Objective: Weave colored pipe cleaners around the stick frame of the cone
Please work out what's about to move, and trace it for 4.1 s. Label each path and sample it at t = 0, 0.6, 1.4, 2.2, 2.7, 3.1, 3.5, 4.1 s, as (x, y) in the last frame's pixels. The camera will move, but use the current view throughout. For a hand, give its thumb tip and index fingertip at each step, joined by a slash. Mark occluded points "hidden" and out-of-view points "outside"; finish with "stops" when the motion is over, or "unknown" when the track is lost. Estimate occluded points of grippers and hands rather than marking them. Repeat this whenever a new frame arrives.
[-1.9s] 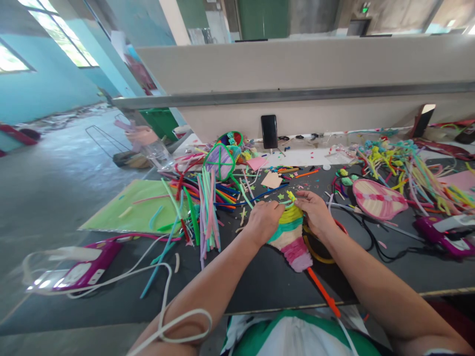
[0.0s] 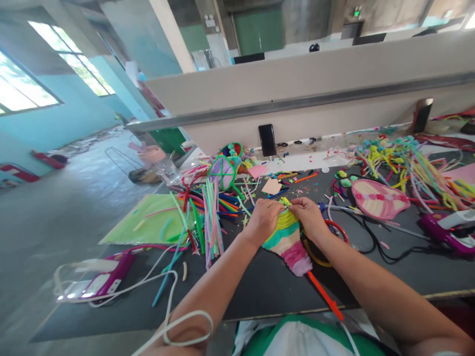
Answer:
striped woven pipe-cleaner cone with orange handle: (288, 243) (291, 242) (288, 247) (294, 230) (289, 235) (289, 237) stops
left hand: (281, 210)/(285, 210) (295, 194)/(300, 193) (288, 203)/(288, 203) (271, 202)/(271, 200) (267, 207)/(269, 207) (270, 209)/(271, 208) (267, 208)/(268, 208) (267, 208)/(266, 208)
right hand: (289, 207)/(291, 204) (295, 208)/(301, 205) (292, 210)/(298, 207) (305, 195)/(311, 188) (295, 196)/(295, 194) (294, 200)/(294, 201) (294, 200)/(290, 202) (288, 210)/(285, 207)

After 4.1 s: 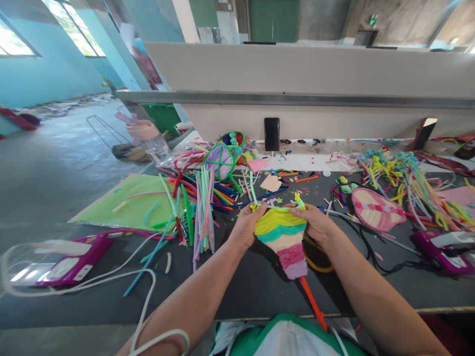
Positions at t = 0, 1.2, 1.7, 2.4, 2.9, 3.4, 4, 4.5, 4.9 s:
striped woven pipe-cleaner cone with orange handle: (286, 242) (283, 248) (289, 255) (293, 257) (302, 256) (299, 254) (301, 256) stops
left hand: (268, 206)/(266, 206) (269, 207)/(267, 208) (276, 216)/(273, 213) (275, 216)/(273, 216) (281, 223)/(279, 220) (281, 223)/(279, 219) (277, 217)/(273, 214) stops
right hand: (291, 211)/(287, 207) (295, 201)/(292, 191) (283, 220)/(285, 219) (283, 215)/(291, 216) (293, 216)/(296, 215) (289, 221)/(283, 221) (288, 224)/(282, 221) (289, 224)/(284, 222) (290, 222)/(283, 217)

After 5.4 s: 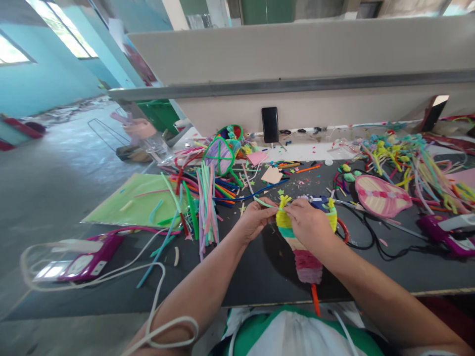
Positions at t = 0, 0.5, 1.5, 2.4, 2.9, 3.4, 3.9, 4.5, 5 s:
striped woven pipe-cleaner cone with orange handle: (307, 244) (305, 244) (306, 245) (299, 245) (304, 250) (312, 254) (290, 225) (288, 228) (289, 231)
left hand: (277, 209)/(274, 207) (277, 207)/(274, 201) (283, 211)/(279, 214) (281, 209)/(279, 212) (284, 216)/(281, 215) (289, 224)/(283, 222) (265, 200)/(264, 200) (260, 191)/(255, 203) (264, 199)/(263, 199)
right hand: (291, 213)/(283, 211) (289, 219)/(280, 215) (288, 219)/(281, 216) (292, 214)/(288, 213) (283, 210)/(286, 214) (280, 204)/(281, 206) (329, 160)/(305, 165) (301, 191)/(291, 189) (303, 194)/(292, 190)

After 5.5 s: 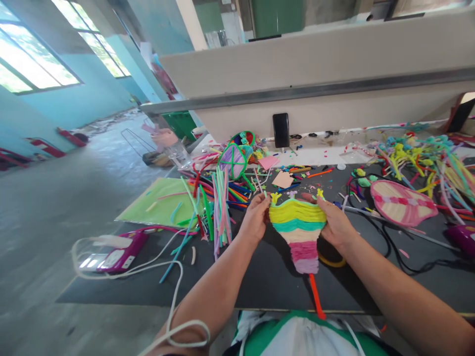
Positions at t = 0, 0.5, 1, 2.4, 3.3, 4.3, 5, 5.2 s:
striped woven pipe-cleaner cone with orange handle: (300, 235) (301, 235) (301, 239) (301, 232) (293, 190) (289, 202) (298, 208) (299, 207)
left hand: (271, 197)/(270, 195) (276, 202)/(275, 203) (279, 206)/(274, 208) (274, 197)/(285, 197) (282, 211)/(284, 199) (281, 205)/(285, 204) (291, 213)/(296, 207) (300, 226)/(300, 207)
right hand: (316, 198)/(304, 195) (316, 198)/(307, 194) (313, 201)/(304, 196) (318, 197)/(308, 194) (309, 212)/(302, 207) (318, 200)/(312, 200) (317, 204)/(314, 195) (319, 203)/(315, 193)

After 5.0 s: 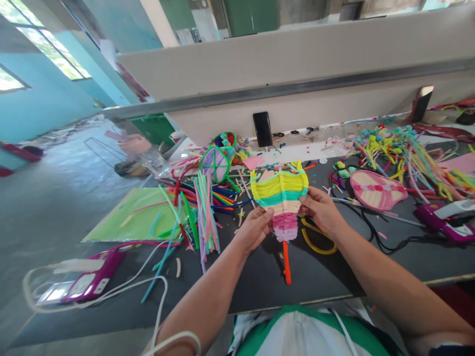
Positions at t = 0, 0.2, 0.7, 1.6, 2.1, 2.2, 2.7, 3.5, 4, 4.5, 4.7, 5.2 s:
striped woven pipe-cleaner cone with orange handle: (283, 205) (283, 204) (283, 203) (284, 204) (288, 235) (289, 237) (284, 229) (287, 231) (287, 234) (289, 235) (291, 227) (280, 213)
left hand: (276, 211)/(281, 205) (285, 223)/(285, 204) (281, 217)/(283, 203) (284, 232)/(293, 212) (258, 196)/(265, 189) (257, 202)/(263, 194) (260, 201)/(253, 196) (263, 200)/(267, 199) (268, 207)/(267, 201) (268, 211)/(267, 206) (262, 200)/(268, 200) (261, 202)/(259, 191)
right hand: (300, 199)/(297, 190) (302, 198)/(298, 189) (301, 198)/(298, 188) (302, 197)/(299, 189) (290, 222)/(280, 208) (288, 227)/(277, 214) (302, 194)/(284, 197) (301, 195)/(290, 193) (300, 195)/(291, 195) (300, 196)/(290, 195) (305, 193)/(296, 190) (294, 207)/(291, 203)

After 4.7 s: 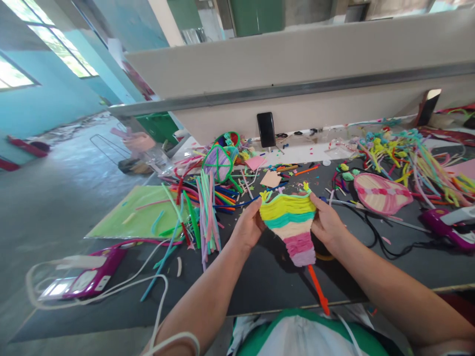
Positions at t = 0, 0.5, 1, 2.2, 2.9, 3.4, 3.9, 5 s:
striped woven pipe-cleaner cone with orange handle: (293, 229) (282, 214) (281, 216) (250, 206) (241, 221) (246, 230) (257, 248) (263, 251)
left hand: (264, 201)/(271, 201) (264, 203)/(261, 192) (265, 212)/(262, 191) (217, 192)/(223, 178) (204, 197)/(221, 184) (214, 198)/(228, 191) (246, 189)/(249, 190) (246, 204)/(245, 208)
right hand: (308, 195)/(299, 191) (297, 209)/(294, 205) (296, 211)/(290, 206) (259, 162)/(257, 157) (243, 175)/(240, 168) (264, 163)/(256, 158) (268, 199)/(265, 198) (267, 217)/(272, 213)

